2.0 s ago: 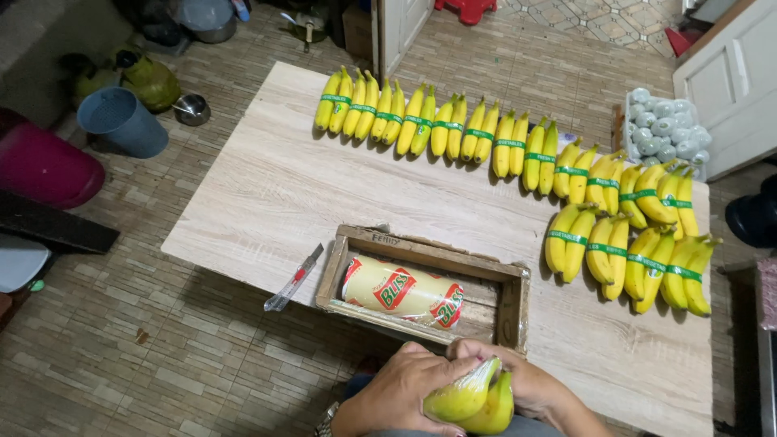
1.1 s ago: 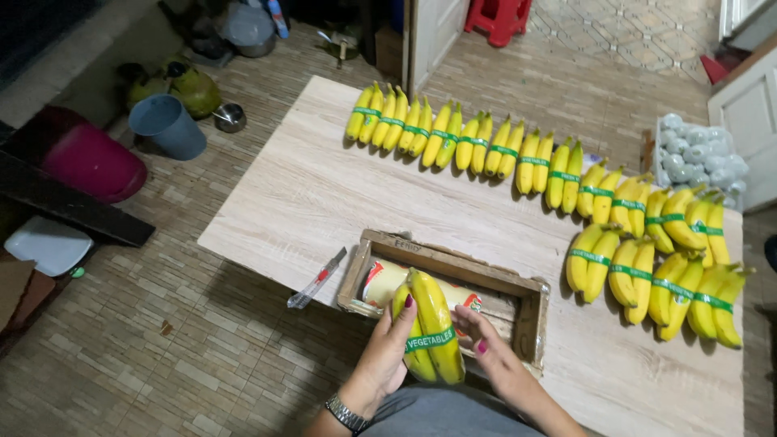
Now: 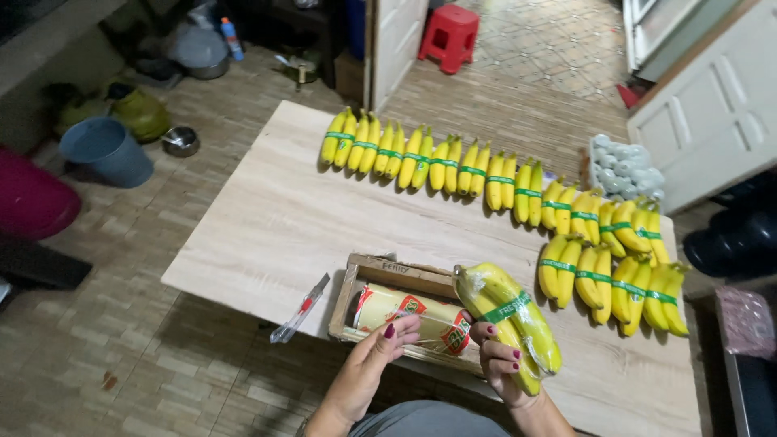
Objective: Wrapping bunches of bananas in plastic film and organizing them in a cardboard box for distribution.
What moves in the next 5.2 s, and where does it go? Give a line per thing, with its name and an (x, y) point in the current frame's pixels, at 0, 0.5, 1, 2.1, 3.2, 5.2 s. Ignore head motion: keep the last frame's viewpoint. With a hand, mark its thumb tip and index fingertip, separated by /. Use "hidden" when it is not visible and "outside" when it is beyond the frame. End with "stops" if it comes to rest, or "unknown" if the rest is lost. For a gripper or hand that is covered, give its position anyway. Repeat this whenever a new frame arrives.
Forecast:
film-wrapped banana bunch with green tape: (510, 320) (472, 346) (469, 366) outside outside outside
left hand: (392, 329)/(418, 316) (439, 308)/(438, 292) (457, 328)/(453, 314) outside unknown
right hand: (507, 323)/(465, 315) (476, 357)/(441, 351) (497, 392)/(481, 374) outside outside outside

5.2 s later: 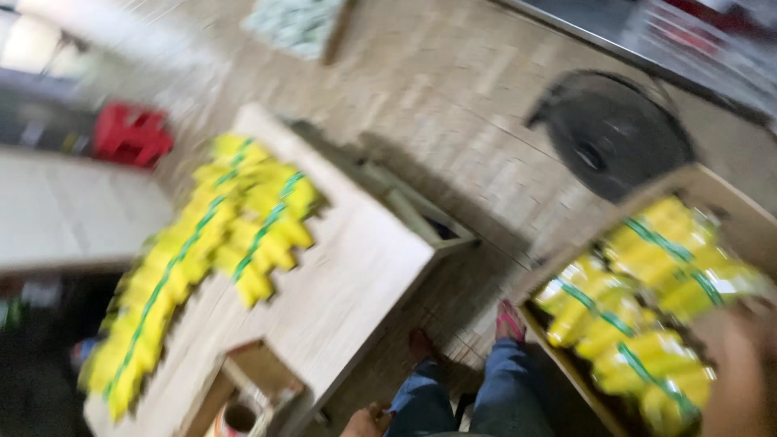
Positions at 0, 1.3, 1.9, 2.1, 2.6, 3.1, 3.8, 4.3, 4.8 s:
wooden film dispenser box: (243, 396) (218, 411) (154, 412) (163, 409) stops
roll of plastic film: (233, 420) (218, 425) (175, 400) (183, 396) (203, 382) (218, 368) (124, 436) (150, 424) (164, 415)
left hand: (394, 413)/(393, 409) outside outside outside outside (170, 403)/(159, 408) outside outside outside
right hand: (711, 345)/(720, 351) (270, 379)/(254, 340) (185, 400)/(155, 371) (184, 399)/(149, 395) (165, 387)/(165, 387) (167, 374)/(167, 374) outside outside/(109, 432) (230, 306)/(250, 276)

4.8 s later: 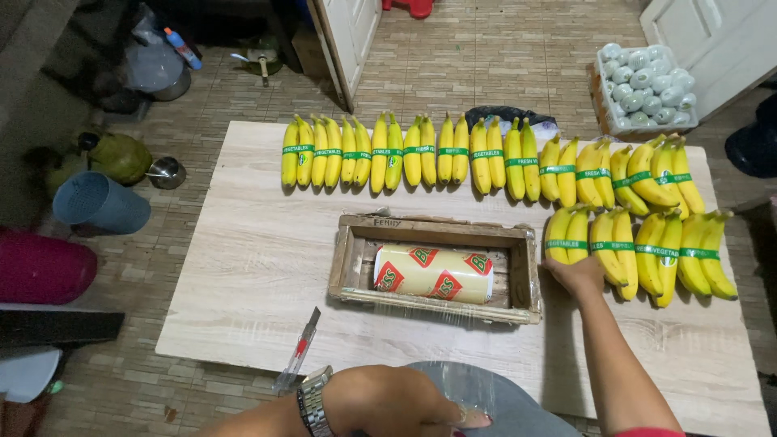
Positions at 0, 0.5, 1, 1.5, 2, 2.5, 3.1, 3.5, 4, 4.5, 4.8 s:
banana bunch with green tape: (567, 242) (509, 297) (472, 332) (469, 340) (467, 342) (467, 342) (463, 343) (463, 341) (460, 350) (471, 346) (464, 339)
left hand: (448, 430)/(488, 425) (455, 424)/(495, 415) (454, 363)/(483, 366) (447, 311)/(441, 324) (443, 320)/(444, 323) (453, 322)/(461, 313) (446, 316)/(434, 326) (453, 288)/(451, 291) (447, 323)/(457, 337) (393, 323)/(396, 313) (428, 389)/(426, 312)
right hand: (543, 260)/(578, 260) (531, 339)/(530, 272) (502, 367)/(476, 304) (493, 364)/(474, 307) (495, 368)/(474, 310) (496, 370)/(474, 311) (499, 370)/(470, 313) (497, 369)/(470, 308) (498, 384)/(455, 311) (501, 375)/(466, 314) (502, 375)/(459, 308)

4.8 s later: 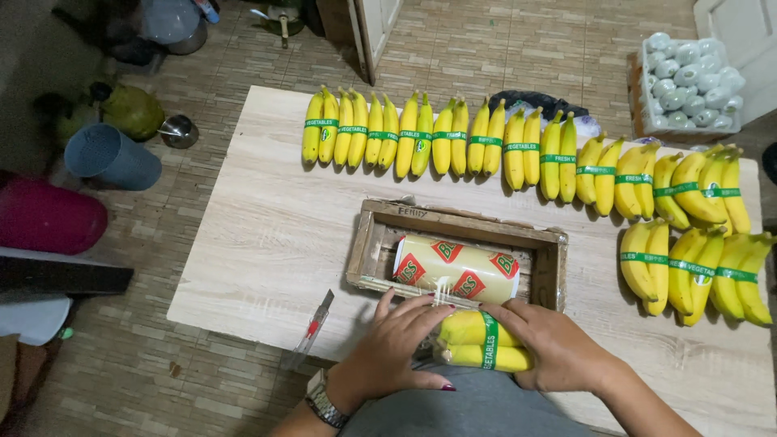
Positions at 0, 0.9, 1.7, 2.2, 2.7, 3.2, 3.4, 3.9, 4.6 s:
banana bunch with green tape: (488, 341) (478, 299) (432, 282) (441, 276) (436, 282) (424, 293) (423, 286) (415, 281) (410, 295)
left hand: (449, 391)/(451, 310) (459, 332)/(457, 294) (458, 283)/(441, 260) (432, 299)/(448, 256) (424, 301)/(434, 270) (430, 299)/(419, 270) (426, 323)/(447, 260) (406, 311)/(422, 270) (414, 309)/(422, 305)
right hand: (520, 378)/(482, 306) (495, 295)/(483, 279) (479, 323)/(460, 272) (468, 320)/(469, 260) (469, 310)/(497, 257) (451, 273)/(441, 283) (447, 267)/(449, 281) (472, 270)/(459, 273) (450, 293)/(443, 298)

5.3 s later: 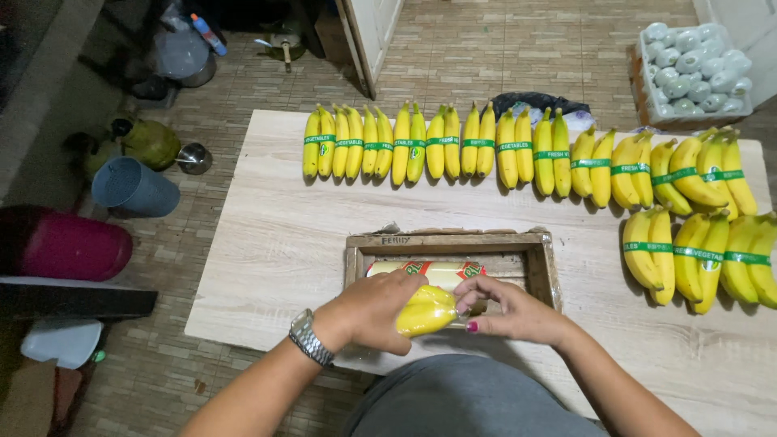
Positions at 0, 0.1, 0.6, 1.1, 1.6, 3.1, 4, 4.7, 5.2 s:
banana bunch with green tape: (403, 313) (398, 317) (405, 340) (410, 350) (410, 354) (432, 391) (432, 394) (433, 393) (439, 406)
red and clear utility knife: hidden hidden hidden hidden hidden (323, 327) (453, 349) (407, 355) (328, 372)
left hand: (403, 346)/(424, 286) (404, 346)/(427, 287) (416, 362)/(437, 315) (423, 372)/(441, 319) (425, 382)/(444, 326) (330, 346)/(311, 327) (425, 361)/(467, 346) (373, 377)/(417, 354) (285, 402)/(329, 372)
right hand: (463, 330)/(454, 297) (463, 338)/(460, 311) (480, 322)/(477, 315) (491, 322)/(487, 322) (463, 375)/(471, 325) (456, 385)/(446, 367) (452, 384)/(444, 365) (455, 385)/(447, 371) (460, 396)/(454, 387)

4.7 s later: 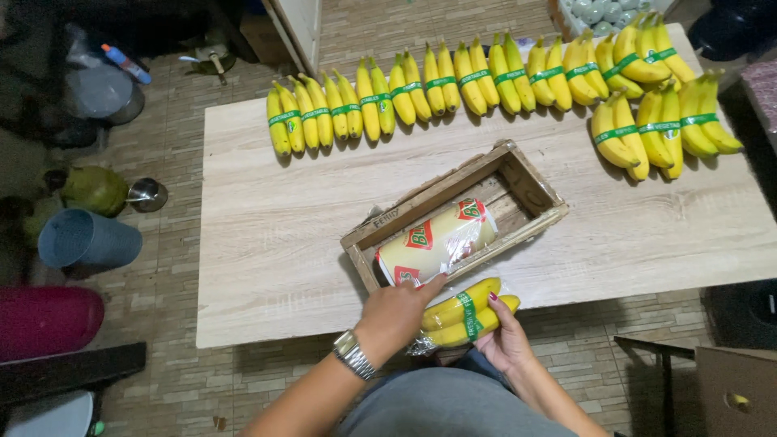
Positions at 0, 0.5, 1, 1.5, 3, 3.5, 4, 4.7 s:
banana bunch with green tape: (467, 316) (476, 329) (490, 336) (483, 337) (442, 292) (502, 257) (531, 257) (497, 247)
red and clear utility knife: (437, 278) (364, 321) (310, 283) (309, 299) stops
left hand: (410, 309)/(445, 275) (330, 360)/(365, 321) (318, 304)/(307, 284) (481, 304)/(490, 319) (461, 297)/(486, 231) (514, 260)/(520, 208) (546, 270)/(547, 164) (506, 214)/(488, 179)
right hand: (487, 300)/(474, 293) (493, 311)/(483, 308) (511, 317)/(497, 310) (501, 311)/(483, 305) (539, 270)/(527, 247) (574, 191)/(570, 198) (556, 210)/(554, 214) (571, 202)/(519, 188)

